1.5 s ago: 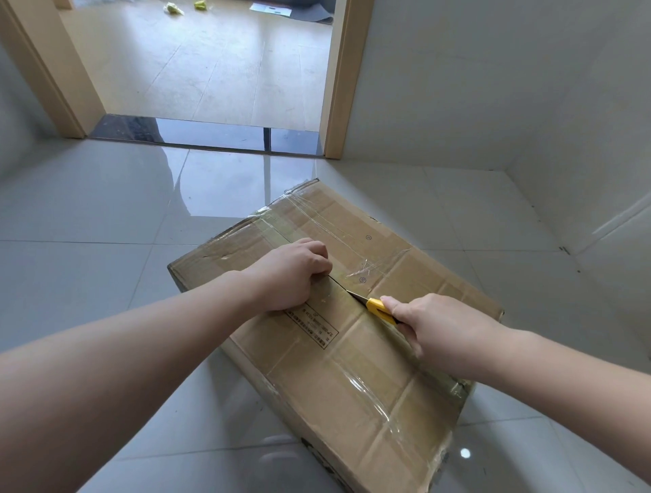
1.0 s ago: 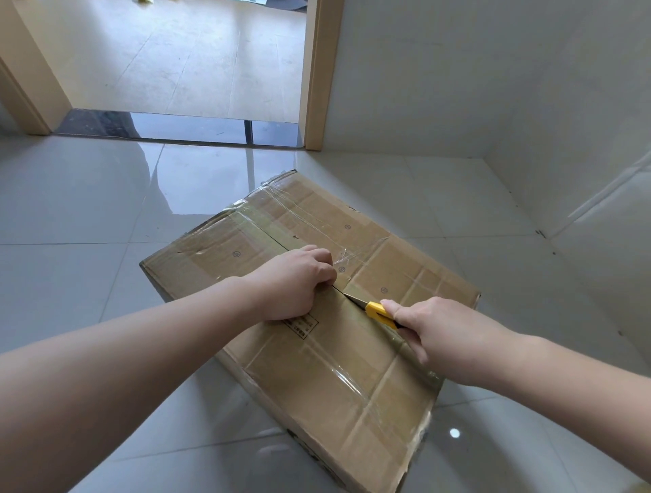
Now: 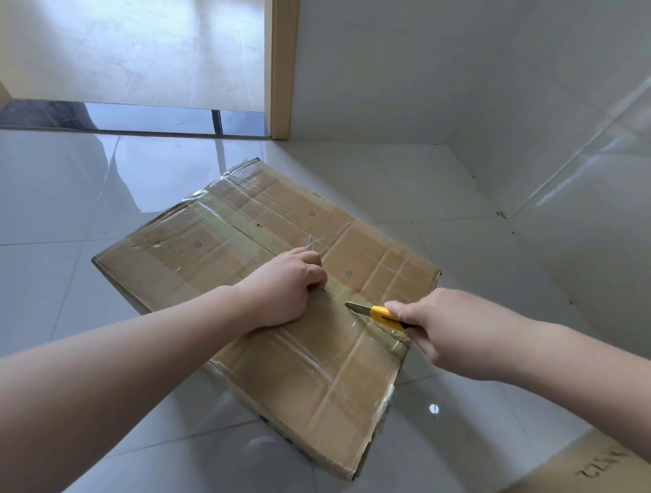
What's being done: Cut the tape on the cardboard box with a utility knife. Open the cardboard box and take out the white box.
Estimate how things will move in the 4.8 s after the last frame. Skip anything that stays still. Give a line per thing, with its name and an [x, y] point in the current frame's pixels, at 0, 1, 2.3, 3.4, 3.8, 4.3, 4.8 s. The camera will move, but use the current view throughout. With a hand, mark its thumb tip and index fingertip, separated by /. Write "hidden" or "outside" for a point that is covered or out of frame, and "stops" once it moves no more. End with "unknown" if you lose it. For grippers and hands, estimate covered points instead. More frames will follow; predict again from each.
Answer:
yellow utility knife: [387, 316] [427, 343] [499, 353] [430, 301] [461, 270] [554, 308] [533, 329]
cardboard box with clear tape: [273, 305] [263, 299] [254, 292] stops
left hand: [297, 286]/[315, 293] [319, 299]/[338, 303] [375, 297]/[394, 295] [439, 287]/[406, 318] [441, 238]/[444, 253] [529, 309]/[526, 283] [516, 315]/[513, 296]
right hand: [404, 318]/[378, 301] [441, 348]/[409, 320] [502, 368]/[480, 354] [478, 301]/[422, 272] [491, 280]/[477, 256] [570, 319]/[565, 313] [549, 344]/[546, 342]

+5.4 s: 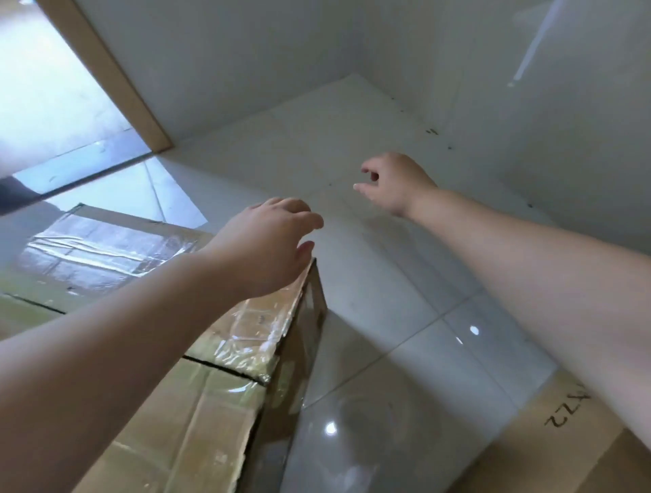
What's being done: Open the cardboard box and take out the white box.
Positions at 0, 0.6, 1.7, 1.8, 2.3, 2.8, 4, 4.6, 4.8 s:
cardboard box with clear tape: [173, 351] [222, 331] [225, 304] [225, 304] [218, 321] [212, 328] [204, 352] [172, 328] [177, 323]
left hand: [314, 237]/[327, 217] [56, 354]/[97, 319] [67, 351]/[118, 336] [65, 351]/[120, 333] [48, 344]/[108, 330] outside/[16, 286] [1, 406]/[44, 394] outside outside
right hand: [356, 186]/[365, 172] [114, 357]/[137, 265] [189, 189]/[156, 140] [194, 220]/[175, 159] [150, 305]/[148, 241] [33, 390]/[24, 357] outside/[100, 423] outside/[20, 406] outside/[24, 400]

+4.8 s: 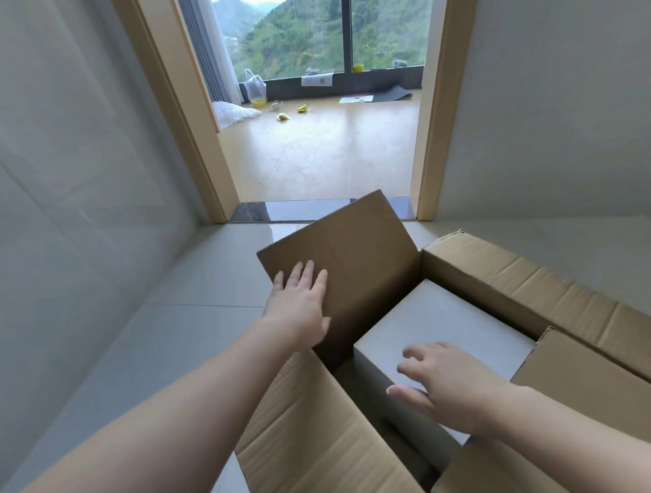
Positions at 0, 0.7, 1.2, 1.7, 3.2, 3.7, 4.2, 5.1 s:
cardboard box with clear tape: [432, 371] [446, 396] [417, 397] [428, 386] [453, 418] stops
white box: [437, 335] [437, 335] [437, 335] [437, 335] [497, 453] [496, 483] [509, 444] hidden
left hand: [328, 312]/[324, 265] [316, 316]/[322, 316] [391, 303]/[387, 275] [478, 349]/[483, 322] unknown
right hand: [395, 388]/[393, 375] [418, 405]/[457, 412] [562, 418]/[642, 430] outside [498, 403]/[557, 379] [524, 443]/[524, 451] [543, 421]/[540, 411] unknown

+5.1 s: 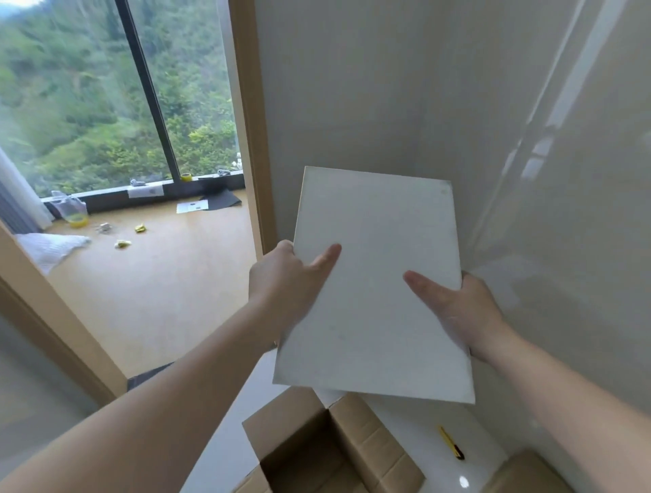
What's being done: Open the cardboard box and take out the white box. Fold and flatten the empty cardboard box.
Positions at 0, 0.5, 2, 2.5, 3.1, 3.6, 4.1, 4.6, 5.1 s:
white box: [374, 285] [382, 259] [362, 292] [343, 340] [330, 350] [324, 339] stops
left hand: [332, 240]/[306, 257] [345, 211]/[323, 225] [356, 258]/[350, 258] [339, 315]/[333, 315] [327, 328]/[322, 327] [332, 331]/[332, 326] [312, 396]/[312, 393] [312, 406]/[314, 404] [328, 447]/[326, 443]
right hand: [408, 277]/[407, 271] [400, 255]/[407, 257] [362, 281]/[368, 287] [344, 333]/[347, 339] [331, 341]/[335, 351] [340, 347]/[347, 354] [357, 425]/[359, 430] [347, 434]/[349, 437] [364, 449]/[367, 447]

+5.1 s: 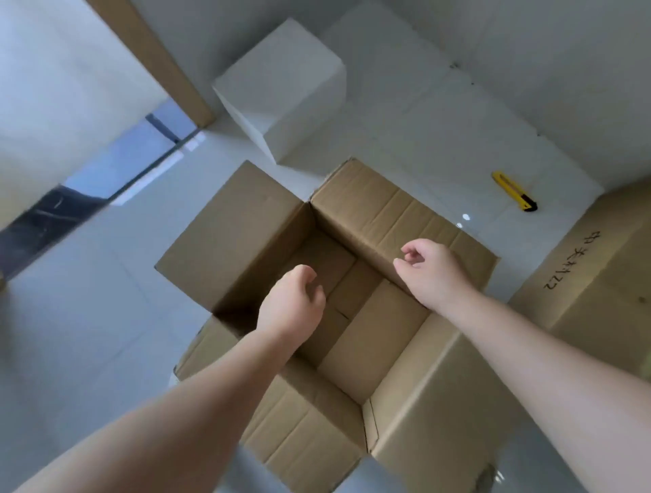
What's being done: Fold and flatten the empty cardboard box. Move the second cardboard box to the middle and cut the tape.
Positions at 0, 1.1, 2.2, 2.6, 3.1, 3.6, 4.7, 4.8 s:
cardboard box with clear tape: [341, 320] [333, 307] [118, 462] outside outside outside hidden hidden
left hand: [318, 279]/[313, 269] [264, 384]/[251, 354] outside outside outside [55, 413]/[55, 396] [564, 284]/[571, 268] [592, 291]/[589, 274]
right hand: [395, 259]/[399, 251] [374, 272]/[364, 258] [153, 407]/[138, 398] [150, 437]/[134, 402] [157, 451]/[136, 417] [144, 424]/[165, 400] [650, 262]/outside [644, 265]/outside

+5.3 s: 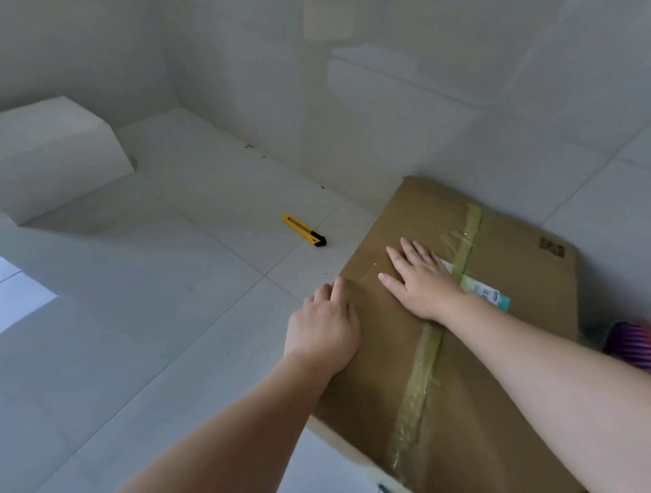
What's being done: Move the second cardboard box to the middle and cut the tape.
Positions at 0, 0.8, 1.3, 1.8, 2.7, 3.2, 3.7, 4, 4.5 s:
cardboard box with yellow tape and shipping label: [448, 330] [443, 341] [439, 327] [346, 346] [16, 425] [33, 416] [103, 369] [124, 323] [124, 323]
left hand: [350, 296]/[342, 273] [361, 301]/[350, 276] [368, 294]/[354, 258] [253, 281]/[253, 254] [70, 313]/[44, 279] [86, 307]/[50, 277] [205, 251]/[170, 231] [218, 239]/[187, 217] [219, 240]/[189, 214]
right hand: [381, 271]/[389, 244] [513, 269]/[538, 249] [496, 229]/[524, 225] [433, 259]/[475, 251] [201, 342]/[248, 284] [155, 358]/[163, 304] [246, 254]/[253, 232] [313, 233]/[314, 228] [305, 235]/[307, 228]

